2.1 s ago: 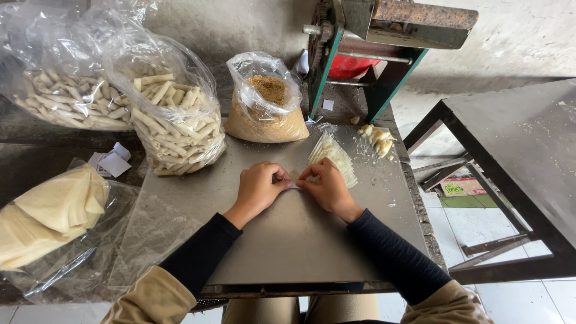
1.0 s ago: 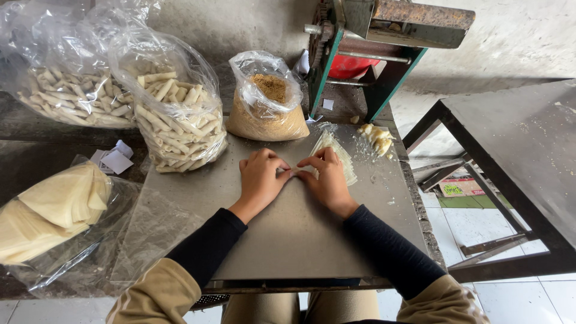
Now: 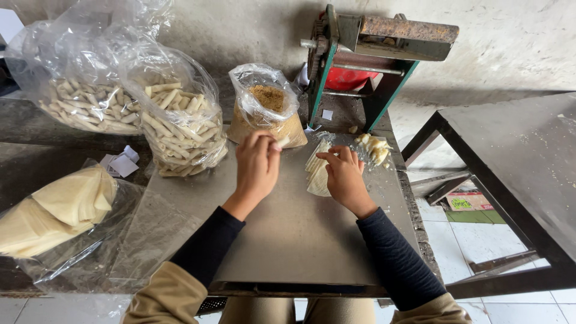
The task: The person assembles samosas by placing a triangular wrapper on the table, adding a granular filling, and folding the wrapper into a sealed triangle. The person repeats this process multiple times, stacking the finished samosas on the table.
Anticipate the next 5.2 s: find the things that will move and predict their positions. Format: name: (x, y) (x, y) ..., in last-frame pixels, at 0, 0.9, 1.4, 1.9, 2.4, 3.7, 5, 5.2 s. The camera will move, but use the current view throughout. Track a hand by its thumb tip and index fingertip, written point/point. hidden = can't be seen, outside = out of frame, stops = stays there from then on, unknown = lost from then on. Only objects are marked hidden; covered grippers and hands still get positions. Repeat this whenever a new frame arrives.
thin pale pastry wrapper: hidden (332, 162) (350, 148) (343, 135) (317, 137) (293, 191) stops
small white paper scoop: hidden hidden hidden hidden hidden hidden (301, 156) (292, 183)
left hand: (277, 144)/(274, 146) (312, 195)/(310, 186) (315, 185)/(316, 183) (296, 163)/(300, 166) (283, 153)/(288, 160) (283, 197)/(280, 176) (276, 198)/(274, 178) (275, 198)/(274, 178)
right hand: (330, 167)/(318, 155) (320, 186)/(320, 183) (366, 138)/(364, 133) (350, 113)/(349, 111) (326, 128)/(321, 126) (267, 94)/(261, 87) (302, 151)/(304, 150) (292, 177)/(292, 173)

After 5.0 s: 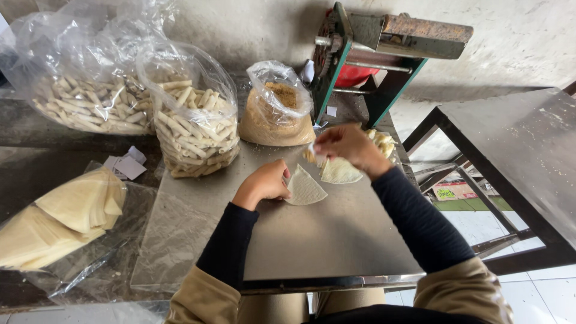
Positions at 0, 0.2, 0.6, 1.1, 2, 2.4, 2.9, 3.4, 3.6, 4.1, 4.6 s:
small white paper scoop: (313, 154) (304, 182) (304, 185) (326, 148) (268, 112) stops
left hand: (288, 197)/(285, 177) (287, 197)/(284, 177) (287, 196)/(284, 177) (295, 185)/(288, 174) (300, 195)/(293, 174) (301, 195)/(294, 174) (298, 194)/(294, 174) (295, 205)/(294, 184) (297, 201)/(295, 193) (301, 194)/(293, 188) (295, 199)/(290, 193)
right hand: (317, 150)/(317, 148) (305, 176)/(305, 172) (305, 179)/(302, 174) (337, 144)/(339, 139) (324, 194)/(329, 189) (321, 194)/(328, 187) (314, 194)/(318, 184) (308, 201)/(301, 194) (305, 206)/(302, 196) (303, 192)/(306, 190) (303, 201)/(305, 196)

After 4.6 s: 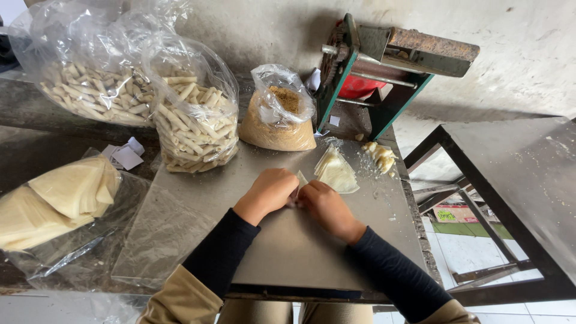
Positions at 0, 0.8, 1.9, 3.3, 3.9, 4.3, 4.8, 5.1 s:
thin pale pastry wrapper: (300, 187) (303, 183) (299, 185) (296, 170) (297, 144) hidden hidden hidden
left hand: (293, 201)/(288, 195) (298, 189)/(293, 186) (294, 190)/(291, 183) (296, 173)/(293, 169) (296, 149)/(289, 147) (197, 73)/(179, 77) (321, 184)/(319, 181) (322, 173)/(322, 173)
right hand: (300, 204)/(303, 198) (306, 192)/(310, 190) (305, 192)/(307, 185) (314, 181)/(301, 168) (341, 171)/(328, 152) (334, 182)/(334, 173) (328, 191)/(331, 184) (335, 173)/(337, 170)

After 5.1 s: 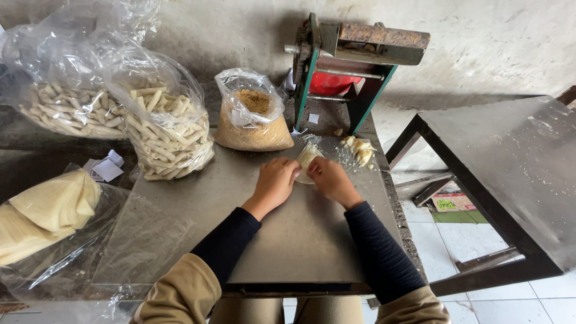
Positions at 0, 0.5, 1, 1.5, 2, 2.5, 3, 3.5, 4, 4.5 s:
thin pale pastry wrapper: (310, 165) (339, 151) (284, 172) (284, 193) stops
small white paper scoop: hidden hidden hidden hidden hidden hidden hidden hidden (283, 112) (284, 187)
left hand: (296, 174)/(296, 173) (296, 180)/(297, 179) (274, 166)/(276, 179) (271, 191)/(263, 192) (271, 198)/(263, 190) (269, 197)/(262, 190) stops
right hand: (310, 173)/(312, 170) (356, 138)/(357, 135) (293, 170)/(290, 165) (294, 122)/(296, 119) (253, 104)/(252, 107) (251, 105)/(248, 108) (244, 116)/(242, 107) (256, 106)/(253, 106) (280, 107)/(282, 105) (282, 180)/(283, 177)

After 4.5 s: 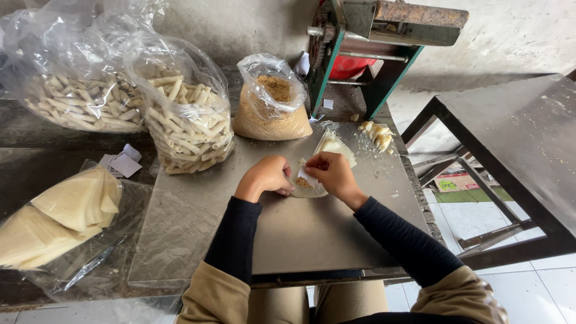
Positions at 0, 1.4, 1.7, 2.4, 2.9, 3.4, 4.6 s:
small white paper scoop: (306, 177) (301, 61) (259, 105) stops
left hand: (292, 190)/(286, 179) (302, 180)/(298, 174) (304, 186)/(296, 175) (304, 184)/(297, 173) (305, 184)/(298, 174) (305, 183)/(298, 176) (300, 180)/(297, 174)
right hand: (307, 170)/(308, 167) (298, 74)/(303, 73) (321, 163)/(326, 156) (329, 186)/(331, 176) (324, 188)/(334, 186) (326, 184)/(335, 183) (314, 190)/(308, 183)

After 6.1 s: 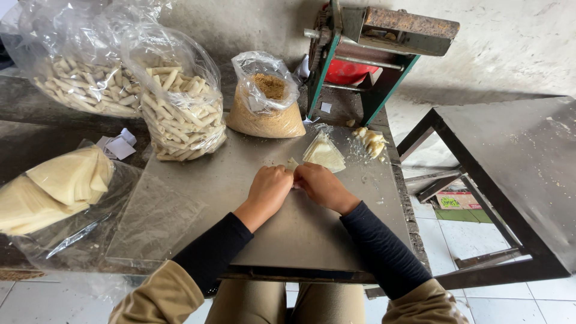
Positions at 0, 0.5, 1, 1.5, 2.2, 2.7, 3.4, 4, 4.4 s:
thin pale pastry wrapper: (293, 171) (294, 176) (293, 176) (292, 172) (292, 173) (292, 175) (286, 161) (230, 85) hidden
left hand: (291, 182)/(286, 181) (292, 191)/(286, 187) (293, 177)/(286, 174) (291, 173)/(284, 171) (290, 174)/(283, 172) (291, 177)/(284, 176) (280, 169)/(285, 163) (225, 96)/(219, 95) (217, 97)/(211, 84)
right hand: (296, 184)/(298, 179) (298, 187)/(300, 183) (298, 176)/(302, 173) (298, 175)/(301, 171) (298, 176)/(300, 172) (299, 174)/(299, 172) (302, 167)/(288, 152) (330, 160)/(325, 144) (312, 179)/(312, 169)

